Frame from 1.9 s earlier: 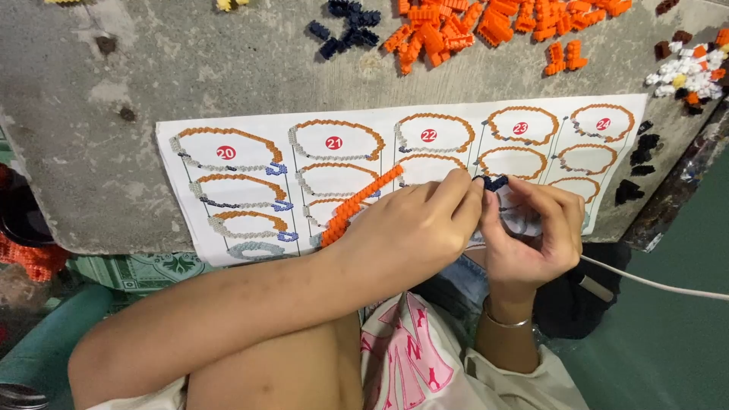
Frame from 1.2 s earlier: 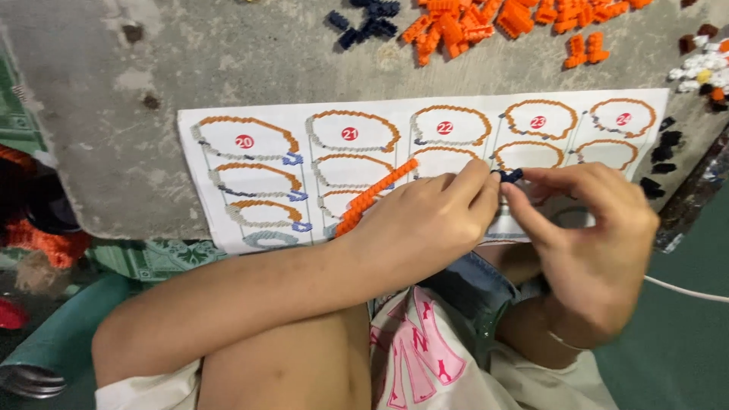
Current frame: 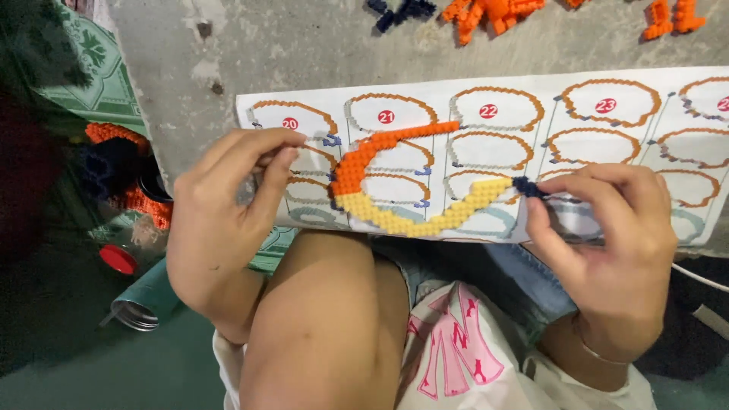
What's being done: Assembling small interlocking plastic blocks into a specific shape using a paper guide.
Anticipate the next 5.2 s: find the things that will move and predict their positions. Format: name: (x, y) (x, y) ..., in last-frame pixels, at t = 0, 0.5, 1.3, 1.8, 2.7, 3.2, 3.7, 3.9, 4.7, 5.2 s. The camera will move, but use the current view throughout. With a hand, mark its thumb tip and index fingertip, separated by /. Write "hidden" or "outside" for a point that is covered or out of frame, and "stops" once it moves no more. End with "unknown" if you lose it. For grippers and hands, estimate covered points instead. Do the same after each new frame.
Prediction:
curved orange, yellow and navy block assembly: (367, 210) (323, 154) (321, 136) (326, 139) (333, 129) (334, 134) (327, 138) (323, 139) stops
small navy block: hidden hidden (442, 25) (485, 107) (535, 203) (530, 205) (522, 186) (511, 176) (504, 182) (502, 184)
left hand: (290, 157)/(298, 137) (401, 221)/(408, 189) (409, 210)/(419, 185) (453, 195)/(457, 157) (479, 166)/(462, 139) (458, 187)/(440, 193) (469, 181)/(454, 166) (483, 182)/(442, 172) (482, 178)/(437, 170) (481, 180)/(434, 171)
right hand: (536, 205)/(551, 183) (636, 143)/(609, 142) (448, 42)/(464, 23) (533, 197)/(529, 190) (534, 217)/(550, 206) (527, 234)/(537, 200) (510, 206)/(534, 176) (514, 208)/(526, 182) (503, 194)/(517, 177) (499, 197)/(515, 179)

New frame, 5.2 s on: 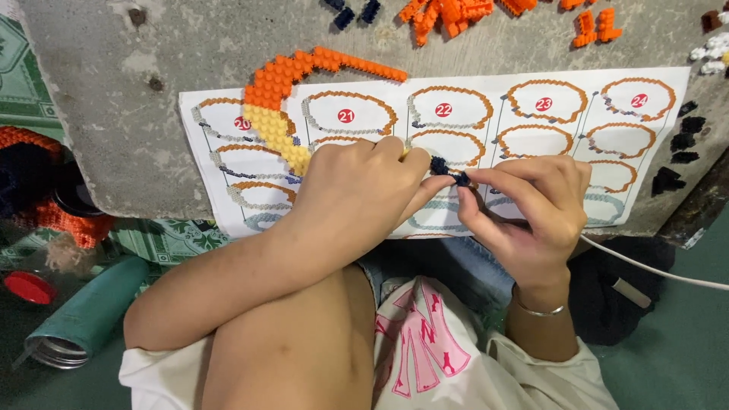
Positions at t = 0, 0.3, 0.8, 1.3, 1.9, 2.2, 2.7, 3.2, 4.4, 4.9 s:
curved orange, yellow and navy block assembly: (281, 141) (281, 138) (279, 124) (278, 126) (296, 144) (296, 144) (296, 144) (302, 149) (294, 159) (300, 163)
small navy block: (462, 179) (461, 175) (461, 178) (459, 177) (462, 172) (462, 172) (465, 171) (474, 164) (460, 169) (453, 175)
left hand: (443, 176)/(399, 168) (436, 186)/(399, 180) (396, 161)/(391, 160) (397, 163)/(392, 161) (155, 109)/(168, 99) (158, 105)/(185, 102) (148, 110)/(185, 115) (230, 110)/(241, 126) (327, 9)/outside unknown
right hand: (460, 191)/(475, 174) (469, 189)/(474, 168) (470, 179)/(480, 170) (465, 177)/(475, 169) (464, 199)/(485, 160) (462, 189)/(480, 158) (465, 180)/(479, 162) (474, 175)/(490, 153) (463, 180)/(472, 159) (465, 198)/(478, 160)

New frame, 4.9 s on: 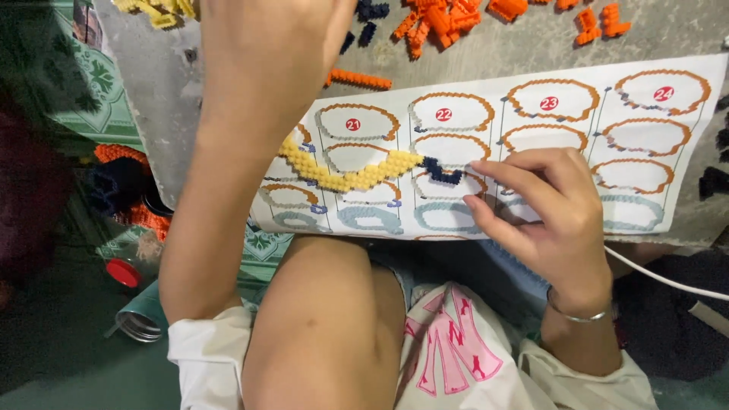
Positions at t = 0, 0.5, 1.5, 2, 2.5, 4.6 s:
curved orange, yellow and navy block assembly: (302, 163) (302, 163) (295, 147) (300, 149) (301, 150) (299, 156)
small navy block: hidden hidden (492, 175) (491, 171) (481, 166) (474, 197)
right hand: (472, 200)/(482, 162) (521, 198)/(575, 171) (486, 187)/(505, 163) (483, 187)/(500, 159) (473, 185)/(487, 158) (459, 203)/(491, 186)

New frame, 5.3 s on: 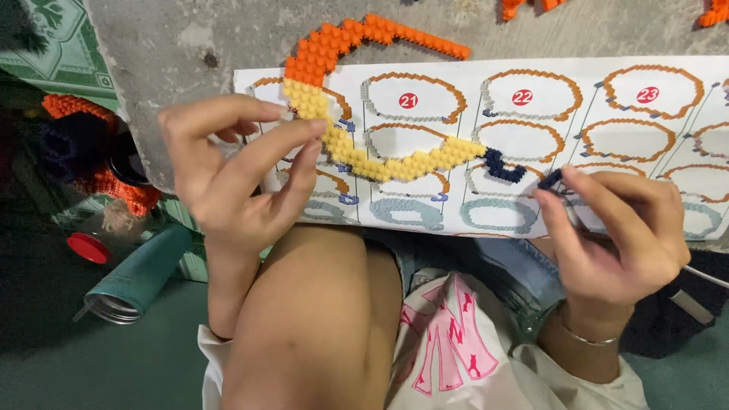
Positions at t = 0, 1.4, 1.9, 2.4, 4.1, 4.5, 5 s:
curved orange, yellow and navy block assembly: (339, 145) (335, 135) (334, 138) (329, 142) (332, 165) (313, 142) (312, 126)
small navy block: (550, 180) (535, 168) (533, 168) (523, 168) (514, 160) (515, 160) (519, 155)
left hand: (312, 132)/(312, 126) (367, 178)/(358, 144) (365, 175)/(356, 145) (364, 176)/(353, 147) unknown
right hand: (533, 192)/(569, 169) (526, 185)/(553, 160) (522, 186)/(551, 157) (530, 182)/(537, 161) (516, 177)/(534, 149) (519, 181)/(538, 151) (521, 178)/(544, 143)

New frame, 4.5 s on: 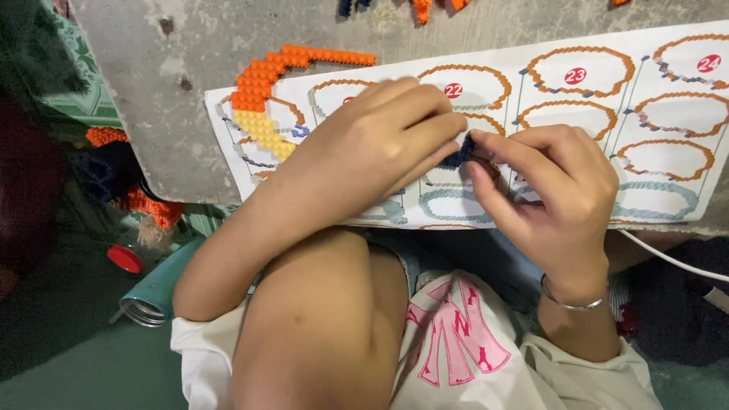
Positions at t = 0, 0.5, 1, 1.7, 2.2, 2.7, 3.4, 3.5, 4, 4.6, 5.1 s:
curved orange, yellow and navy block assembly: (273, 141) (263, 129) (278, 136) (276, 137) (276, 137) (277, 139) (271, 155) (272, 156) (259, 159) stops
small navy block: hidden (444, 124) (458, 141) (455, 141) (455, 142) (455, 143) (458, 150) (459, 150) (471, 137) (471, 137) (466, 133)
left hand: (448, 146)/(453, 130) (442, 127)/(457, 102) (462, 141)/(467, 123) (460, 140)/(466, 119) (458, 143)/(464, 122) (461, 133)/(457, 127) (451, 141)/(438, 135) (443, 144)/(437, 135) (171, 130)/(114, 94) (130, 146)/(78, 117) (178, 197)/(167, 194)
right hand: (472, 166)/(481, 135) (473, 163)/(484, 127) (473, 161)/(483, 132) (471, 162)/(481, 134) (471, 162)/(481, 134) (467, 161)/(476, 135) (447, 390)/(418, 388) (476, 381)/(440, 387) (483, 219)/(504, 196) (455, 171)/(468, 130) (449, 167)/(465, 129)

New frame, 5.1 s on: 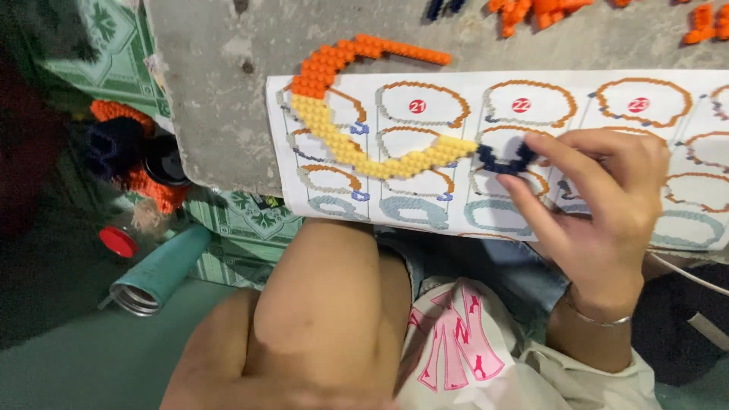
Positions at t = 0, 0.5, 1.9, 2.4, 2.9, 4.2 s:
curved orange, yellow and navy block assembly: (338, 145) (358, 184) (349, 174) (349, 174) (349, 174) (336, 153)
small navy block: (525, 154) (517, 178) (511, 168) (511, 168) (511, 168) hidden
small navy block: (527, 143) (519, 167) (510, 155) (510, 155) (510, 155) hidden
left hand: (304, 175)/(293, 171) (552, 269)/(490, 299) outside outside outside (493, 164)/(503, 148)
right hand: (503, 175)/(530, 140) (509, 192)/(523, 158) (567, 173)/(578, 143) (565, 173)/(576, 143) (566, 173)/(578, 143) (498, 186)/(520, 151)

